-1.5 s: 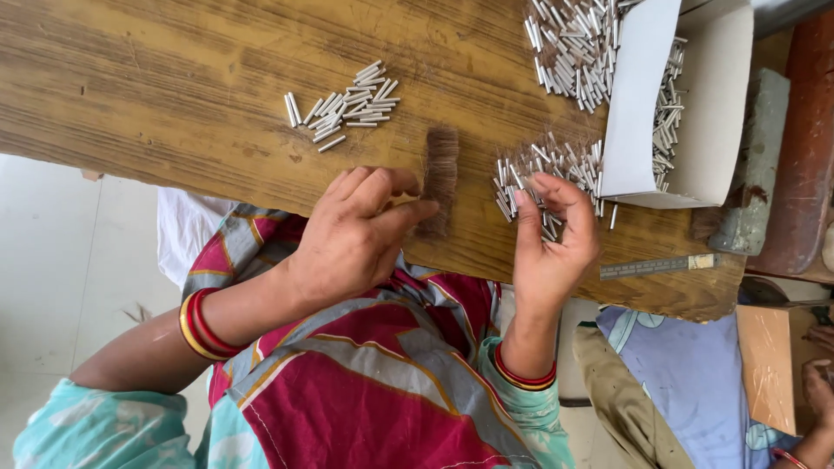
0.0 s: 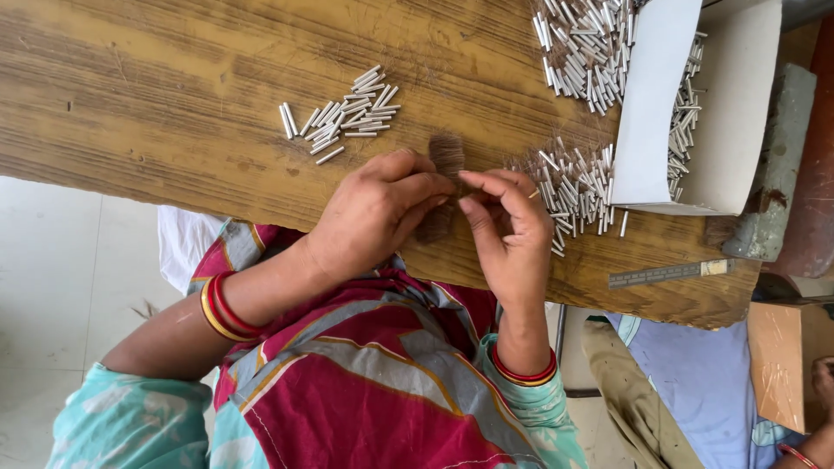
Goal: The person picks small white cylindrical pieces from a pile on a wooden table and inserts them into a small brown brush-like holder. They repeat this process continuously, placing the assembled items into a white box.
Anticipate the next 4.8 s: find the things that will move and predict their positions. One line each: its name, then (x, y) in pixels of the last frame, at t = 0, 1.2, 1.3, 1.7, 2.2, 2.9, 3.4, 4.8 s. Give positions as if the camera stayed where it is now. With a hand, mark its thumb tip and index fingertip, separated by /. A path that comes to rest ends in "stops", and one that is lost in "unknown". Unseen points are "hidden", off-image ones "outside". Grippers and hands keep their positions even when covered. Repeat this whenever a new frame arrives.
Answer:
small silver-white tube: (291, 119) (291, 119) (291, 119) (291, 119) (291, 119) (291, 119) hidden (462, 216)
tuft of brown bristles: hidden hidden (459, 197) (465, 211) (466, 208) (467, 213) (480, 198) (504, 199)
left hand: (436, 208)/(447, 189) (437, 218)/(452, 192) (442, 212)/(451, 190) (445, 210)/(460, 214) (445, 205)/(461, 213) (436, 208)/(448, 215) (306, 119)/(301, 110) (450, 221)/(477, 178)
right hand: (465, 200)/(471, 173) (455, 205)/(459, 191) (457, 203)/(463, 183) (468, 216)/(473, 202) (470, 210)/(469, 202) (453, 216)/(460, 200) (471, 199)/(471, 195) (494, 202)/(493, 194)

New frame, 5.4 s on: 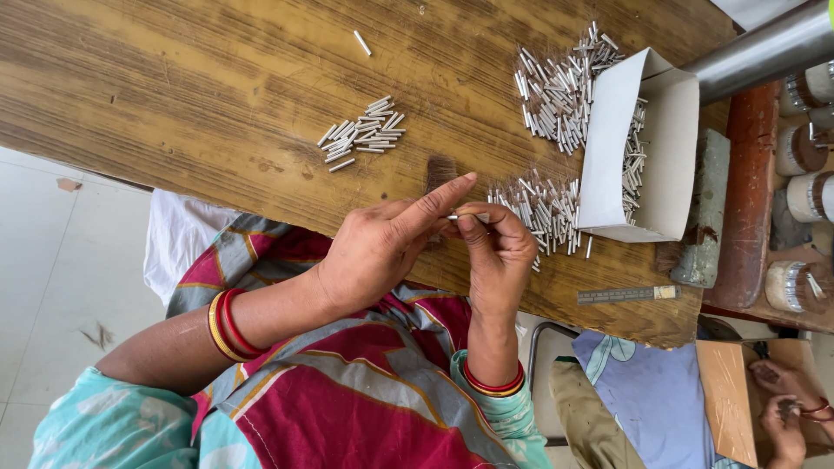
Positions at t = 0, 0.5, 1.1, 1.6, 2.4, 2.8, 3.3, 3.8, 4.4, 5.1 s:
flat strip of brown bristles: (439, 182) (439, 182) (439, 182) (439, 182) (446, 188) (450, 192) (456, 183) stops
left hand: (433, 232)/(466, 177) (427, 242)/(467, 183) (422, 240)/(468, 182) (424, 235)/(461, 176) (460, 254)/(457, 174) (413, 184)/(434, 136) (427, 222)/(440, 209) (434, 227)/(442, 209) (443, 212)/(445, 208) (446, 214)/(457, 221)
right hand: (465, 219)/(464, 212) (465, 229)/(484, 197) (465, 224)/(472, 213) (460, 263)/(461, 202) (562, 232)/(570, 186) (543, 209)/(514, 146) (451, 220)/(455, 195) (448, 220)/(451, 204) (462, 221)/(474, 188) (466, 219)/(467, 213)

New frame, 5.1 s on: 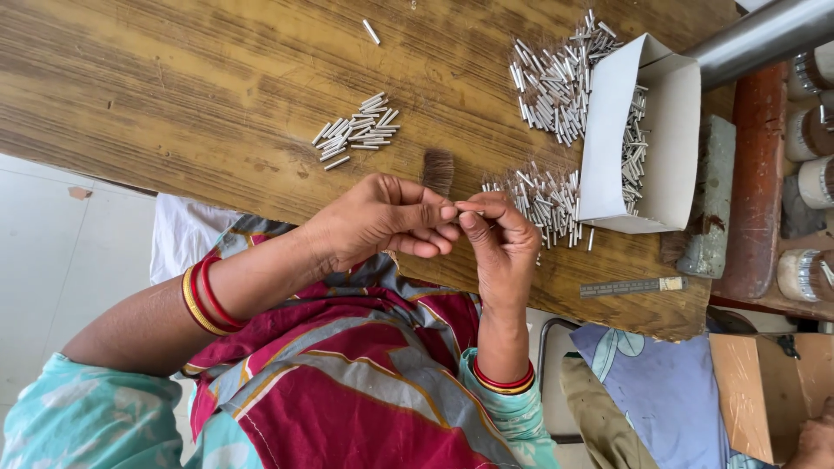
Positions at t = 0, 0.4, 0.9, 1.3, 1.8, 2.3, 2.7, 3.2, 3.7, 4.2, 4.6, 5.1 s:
small silver-white tube: (371, 31) (371, 31) (371, 31) (414, 107) (469, 205) (457, 198) (458, 203) (456, 207) (457, 204) (455, 205) (464, 207) hidden
tuft of brown bristles: (457, 212) (466, 208) (478, 211) (499, 200) (494, 203) (490, 202) (483, 203) (473, 208) (474, 205) (472, 201) (475, 212) hidden
left hand: (440, 210)/(453, 217) (438, 204)/(446, 213) (426, 159)/(428, 157) (364, 45)/(365, 43) (452, 210)/(467, 208) (448, 211)/(465, 181) (439, 219)/(473, 160) (429, 225)/(473, 163) (426, 224)/(474, 162) (440, 210)/(461, 152) (443, 208)/(454, 198) (434, 205)/(461, 129)
right hand: (462, 215)/(462, 209) (503, 216)/(508, 200) (467, 213)/(468, 208) (491, 203)/(490, 197) (490, 206)/(491, 199) (481, 201)/(479, 200) (476, 202)/(473, 198) (459, 210)/(462, 203) (473, 211)/(483, 182) (471, 208)/(470, 193) (463, 214)/(485, 197) (511, 198)/(534, 183)

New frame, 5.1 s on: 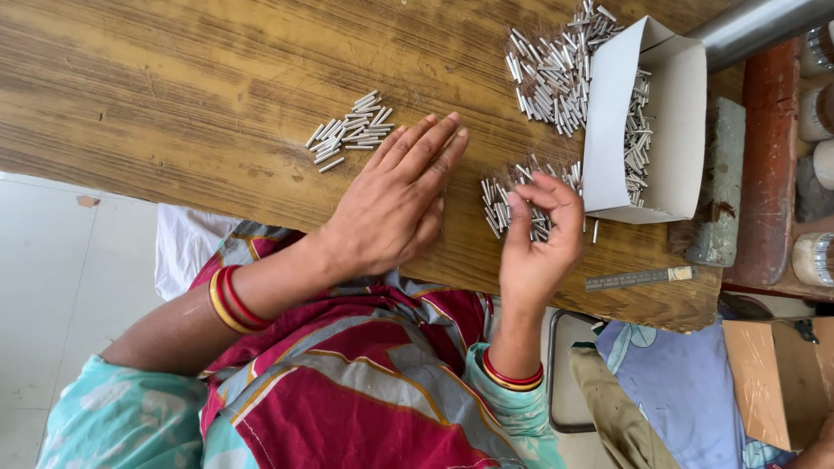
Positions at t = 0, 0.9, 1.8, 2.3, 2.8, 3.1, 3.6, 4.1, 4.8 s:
tuft of brown bristles: hidden hidden hidden (445, 208) (456, 200) (459, 203) (461, 199) (466, 209) (487, 200)
left hand: (433, 203)/(458, 126) (375, 166)/(411, 114) (421, 213)/(428, 208) (429, 223)/(437, 202) (436, 203)/(438, 203) (439, 205)/(452, 212) (439, 198)/(449, 206) (440, 199)/(447, 210) (366, 91)/(370, 84)
right hand: (513, 194)/(536, 179) (560, 208)/(525, 135) (443, 215)/(446, 188) (445, 216)/(446, 202) (455, 214)/(462, 179) (461, 210)/(465, 197) (458, 204)/(461, 198) (450, 213)/(457, 194) (476, 200)/(476, 196)

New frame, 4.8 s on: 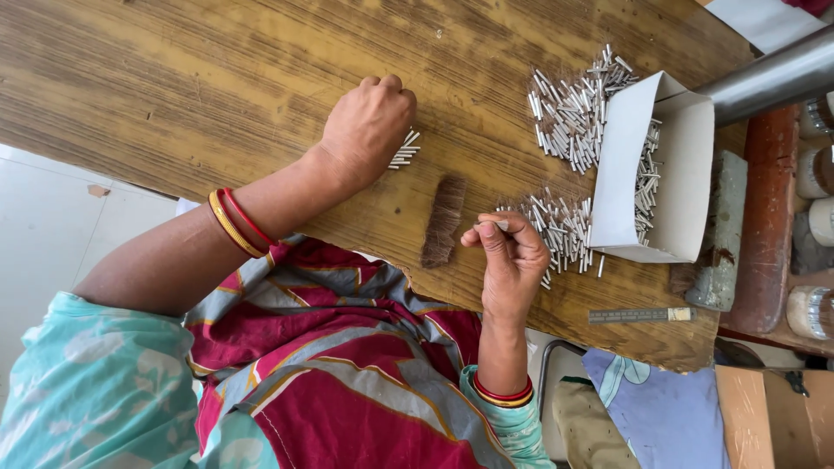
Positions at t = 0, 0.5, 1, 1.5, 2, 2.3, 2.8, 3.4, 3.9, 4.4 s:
small silver-white tube: hidden (476, 226) (472, 224) (470, 224) (468, 230) (469, 229) (481, 223) (504, 237) (468, 247) hidden
tuft of brown bristles: (495, 227) (502, 224) (500, 225) (491, 225) (483, 232) (482, 229) (497, 219) (515, 229) (479, 254) hidden
left hand: (387, 119)/(390, 113) (459, 227)/(474, 226) (457, 233)/(482, 190) (449, 241)/(487, 185) (444, 249)/(488, 193) (443, 249)/(488, 191) (466, 235)/(472, 190) (438, 243)/(444, 228) (454, 248)/(460, 233) (449, 266)/(490, 227)
right hand: (484, 226)/(485, 222) (496, 227)/(498, 219) (492, 226)/(492, 221) (480, 226)/(481, 220) (471, 233)/(478, 222) (479, 232)/(484, 214) (487, 229)/(491, 217) (500, 244)/(530, 226) (472, 255)/(504, 231) (489, 250)/(523, 228)

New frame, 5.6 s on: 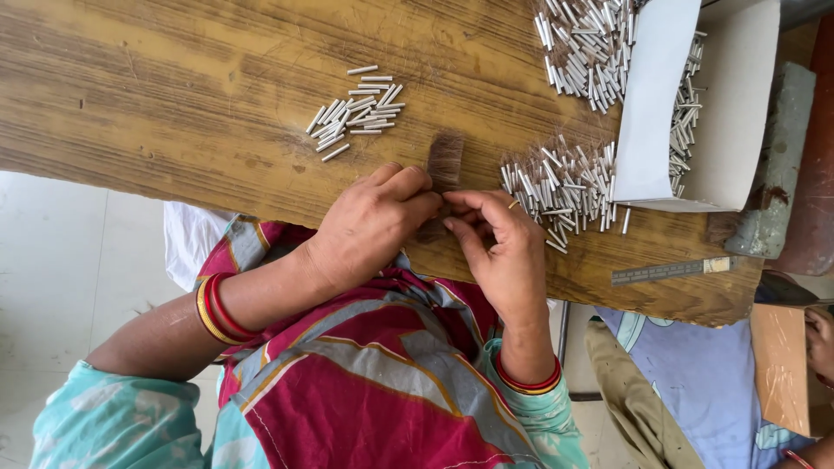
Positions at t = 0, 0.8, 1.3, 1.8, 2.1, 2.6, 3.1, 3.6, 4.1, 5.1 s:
small silver-white tube: (362, 69) (362, 69) (362, 69) (362, 69) (362, 69) (362, 69) (362, 69) (362, 69) (399, 110) (475, 193)
tuft of brown bristles: hidden hidden hidden (453, 210) (463, 196) (478, 207) (477, 192) (477, 209) (497, 191) (503, 191)
left hand: (421, 224)/(435, 207) (432, 230)/(443, 205) (419, 226)/(433, 205) (437, 229)/(446, 203) (439, 198)/(445, 201) (448, 203)/(460, 209) (445, 194)/(456, 200) (447, 199)/(457, 205) (347, 55)/(353, 49) (461, 200)/(472, 194)
right hand: (451, 220)/(453, 194) (448, 221)/(451, 204) (444, 219)/(451, 202) (450, 222)/(455, 204) (460, 219)/(474, 175) (467, 213)/(474, 190) (539, 194)/(546, 180) (463, 209)/(470, 197) (497, 192)/(495, 184) (487, 191)/(487, 186)

